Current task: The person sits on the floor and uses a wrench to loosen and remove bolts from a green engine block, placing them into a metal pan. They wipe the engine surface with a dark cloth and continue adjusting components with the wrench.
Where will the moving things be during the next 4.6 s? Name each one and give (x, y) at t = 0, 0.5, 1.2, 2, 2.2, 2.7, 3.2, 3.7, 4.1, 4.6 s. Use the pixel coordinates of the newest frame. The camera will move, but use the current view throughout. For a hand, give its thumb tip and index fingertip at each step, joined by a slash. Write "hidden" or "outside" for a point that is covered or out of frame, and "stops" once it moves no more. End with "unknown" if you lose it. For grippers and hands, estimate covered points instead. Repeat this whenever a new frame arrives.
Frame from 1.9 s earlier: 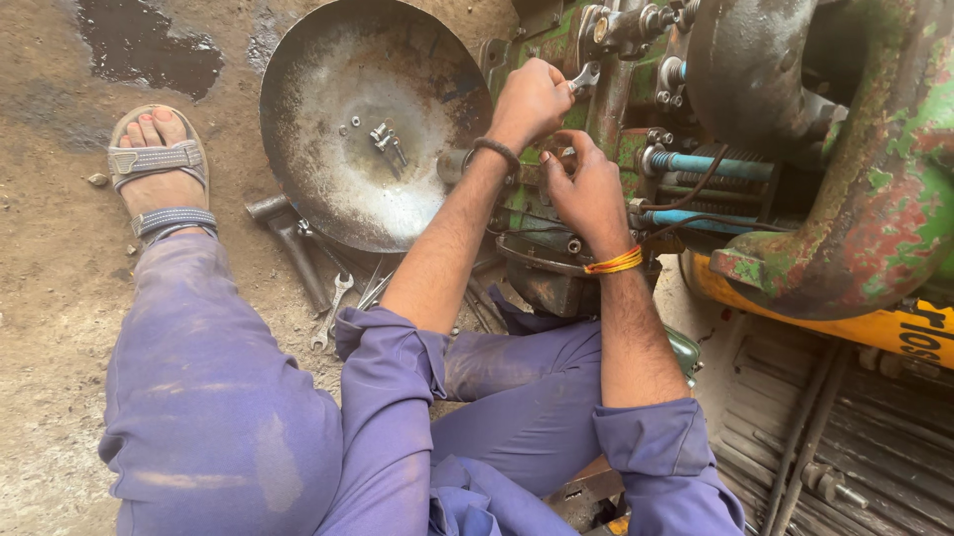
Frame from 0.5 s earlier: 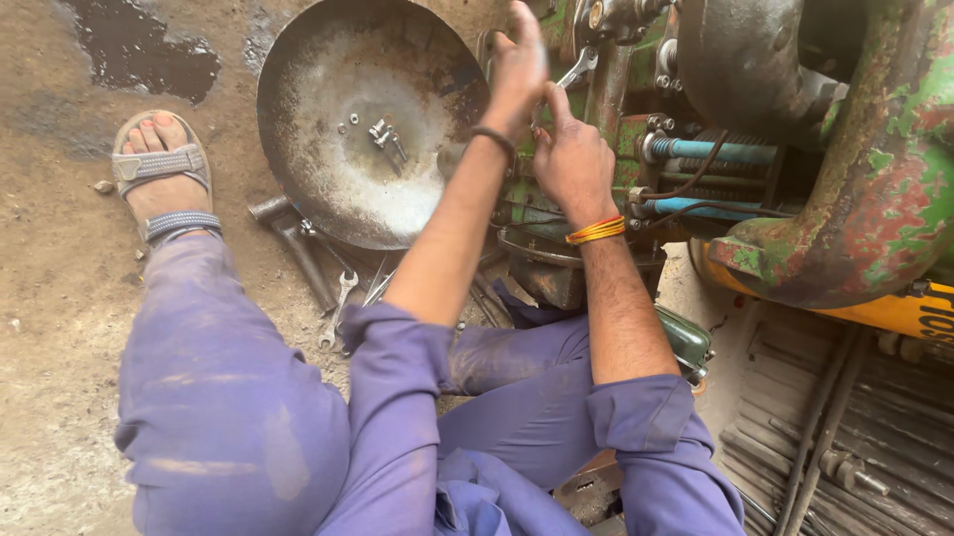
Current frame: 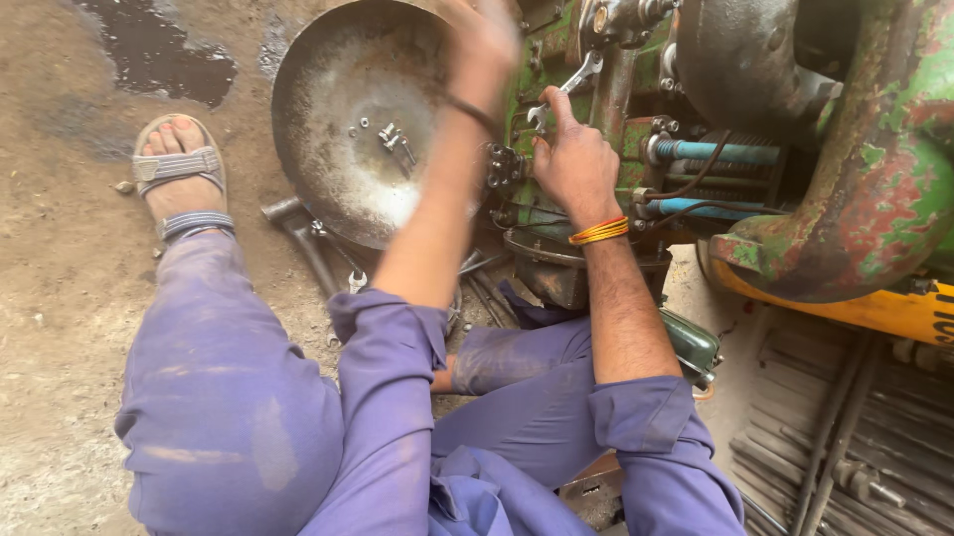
silver open-ended wrench: (563, 91) (567, 89) (567, 92) (586, 89) (586, 95) (573, 93) (564, 71) (559, 64) (563, 63) (567, 84)
right hand: (539, 143)/(551, 92) (532, 153)/(548, 99) (528, 164)/(549, 97) (523, 212)/(552, 142) (514, 214)/(532, 166) (531, 169)/(535, 153) (530, 169)/(531, 158) stops

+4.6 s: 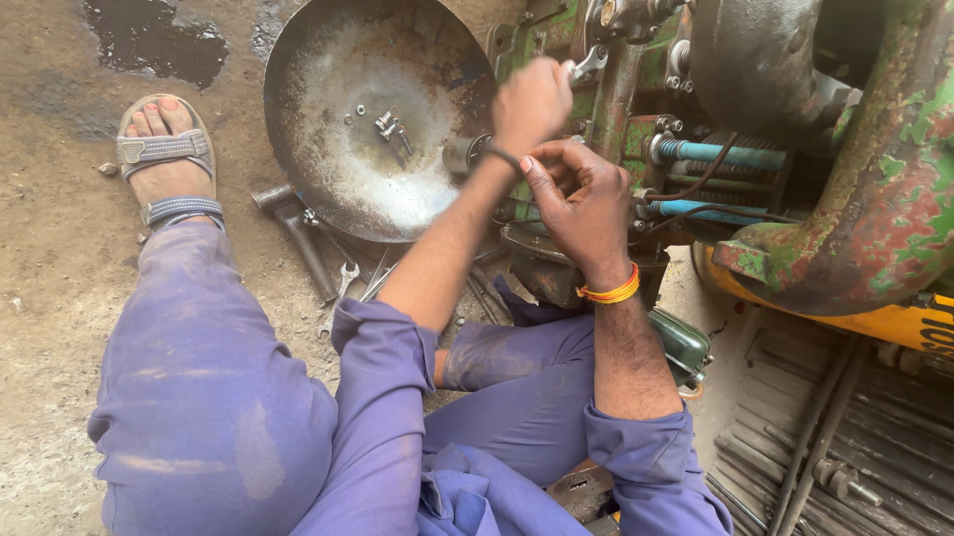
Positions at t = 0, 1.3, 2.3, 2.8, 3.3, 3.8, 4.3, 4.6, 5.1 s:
silver open-ended wrench: (569, 76) (568, 68) (564, 55) (596, 92) (557, 67) (563, 58) (600, 95) (608, 106) (568, 71)
left hand: (571, 56)/(561, 75) (572, 57)/(559, 71) (566, 54)/(557, 61) (594, 128)/(578, 136) (548, 67)/(548, 81) (558, 54)/(555, 68) (602, 104)/(589, 113) (609, 125)/(599, 127) (563, 73)/(564, 84)

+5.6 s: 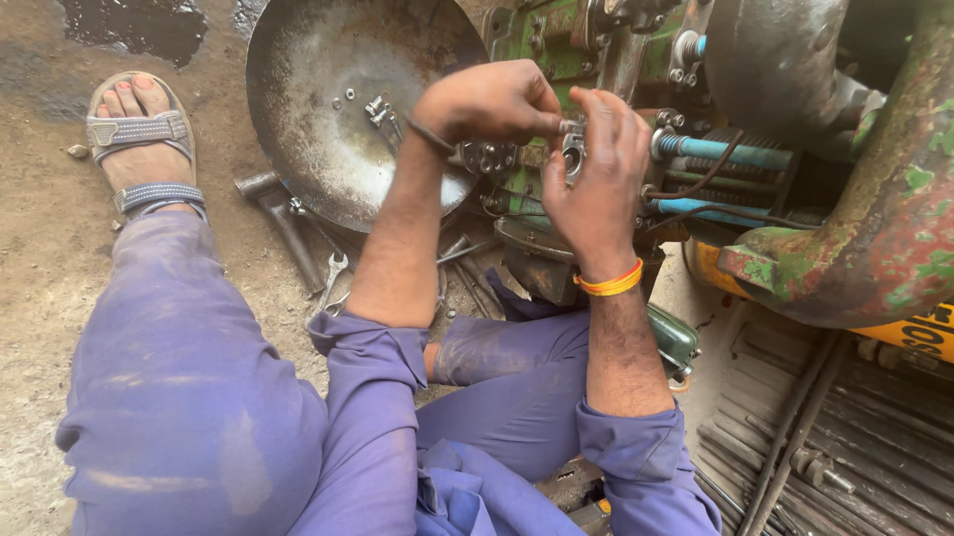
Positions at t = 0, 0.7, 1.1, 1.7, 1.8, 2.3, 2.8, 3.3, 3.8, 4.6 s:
silver open-ended wrench: (563, 127) (569, 37) (569, 33) (583, 142) (595, 163) (605, 177) (561, 184) stops
left hand: (554, 127)/(547, 137) (593, 21)/(582, 33) (577, 23)/(562, 56) (583, 153)/(572, 172) (586, 173)/(576, 190) (602, 51)/(599, 27) (611, 49)/(598, 34) (612, 69)/(597, 63) (610, 67)/(594, 44) (607, 53)/(597, 24)
right hand: (559, 156)/(573, 109) (503, 206)/(529, 158) (501, 204)/(527, 159) (583, 133)/(613, 95) (607, 126)/(600, 101) (635, 131)/(600, 149) (543, 169)/(516, 191) stops

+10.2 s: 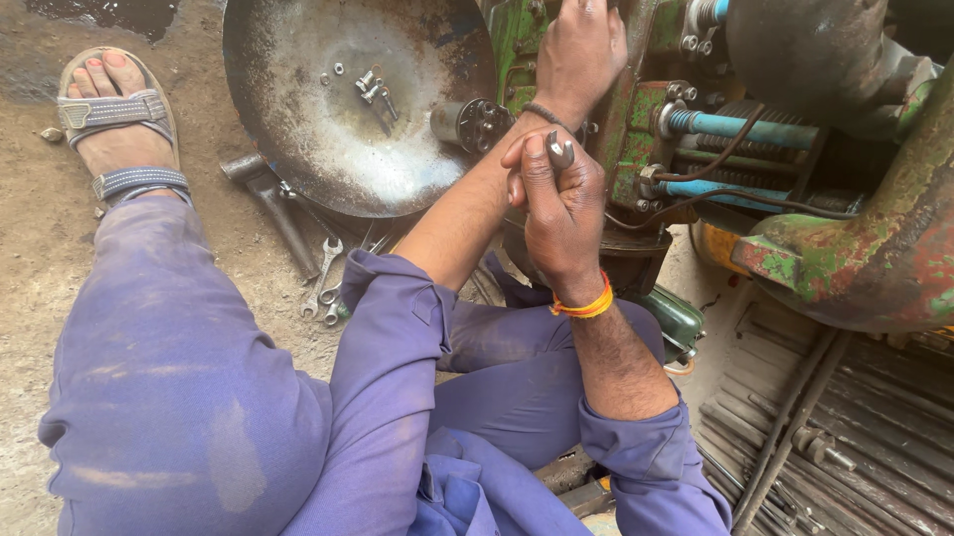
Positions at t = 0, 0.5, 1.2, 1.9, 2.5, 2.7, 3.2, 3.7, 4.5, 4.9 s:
silver open-ended wrench: (558, 158) (554, 158) (523, 139) (503, 106) (493, 94) (481, 108) (571, 85) outside outside outside
left hand: (617, 10)/(604, 4) (611, 14)/(601, 3) (597, 3)/outside (563, 40)/(555, 44) (438, 9)/(442, 18) (393, 65)/(374, 69) (541, 48)/(546, 71) outside outside outside
right hand: (533, 140)/(513, 164) (527, 137)/(506, 161) (500, 120)/(482, 145) (497, 105)/(473, 118) (494, 103)/(492, 99) (487, 115)/(483, 111) (609, 52)/(588, 49) (604, 14)/(599, 42) (575, 35)/outside (560, 82)/(638, 7)

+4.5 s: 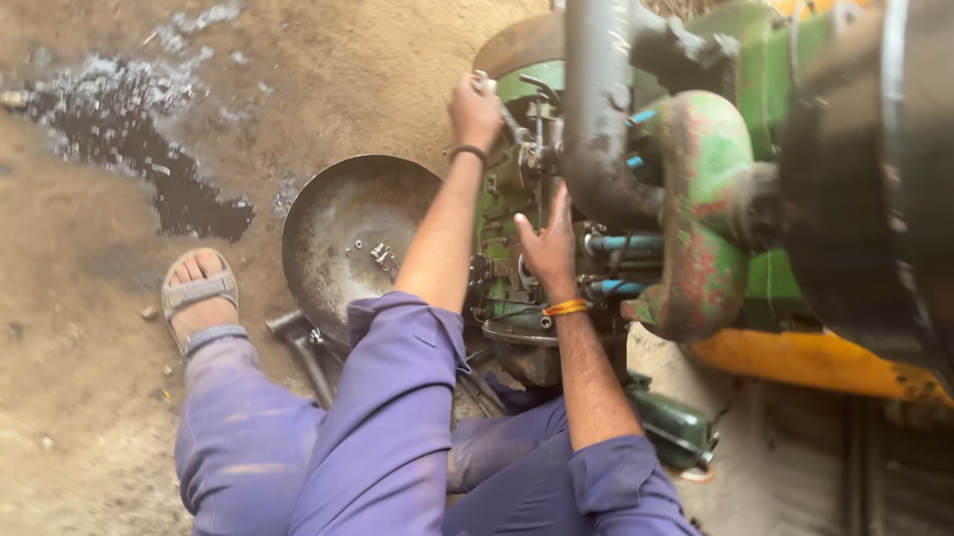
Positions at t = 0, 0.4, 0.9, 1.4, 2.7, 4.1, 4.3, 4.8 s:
silver open-ended wrench: (501, 109) (516, 112) hidden hidden (448, 167) hidden hidden hidden
left hand: (491, 68)/(484, 70) (507, 67)/(502, 63) (539, 74)/(541, 66) (521, 83)/(537, 87) (447, 104)/(459, 113) (495, 157)/(481, 136) (446, 218)/(431, 208) (413, 360)/(402, 352)
right hand: (512, 208)/(565, 165) (508, 236)/(548, 188) (493, 245)/(535, 199) (483, 250)/(512, 208) (485, 245)/(495, 226) (484, 252)/(492, 232) (484, 255)/(495, 230) (490, 270)/(501, 234)

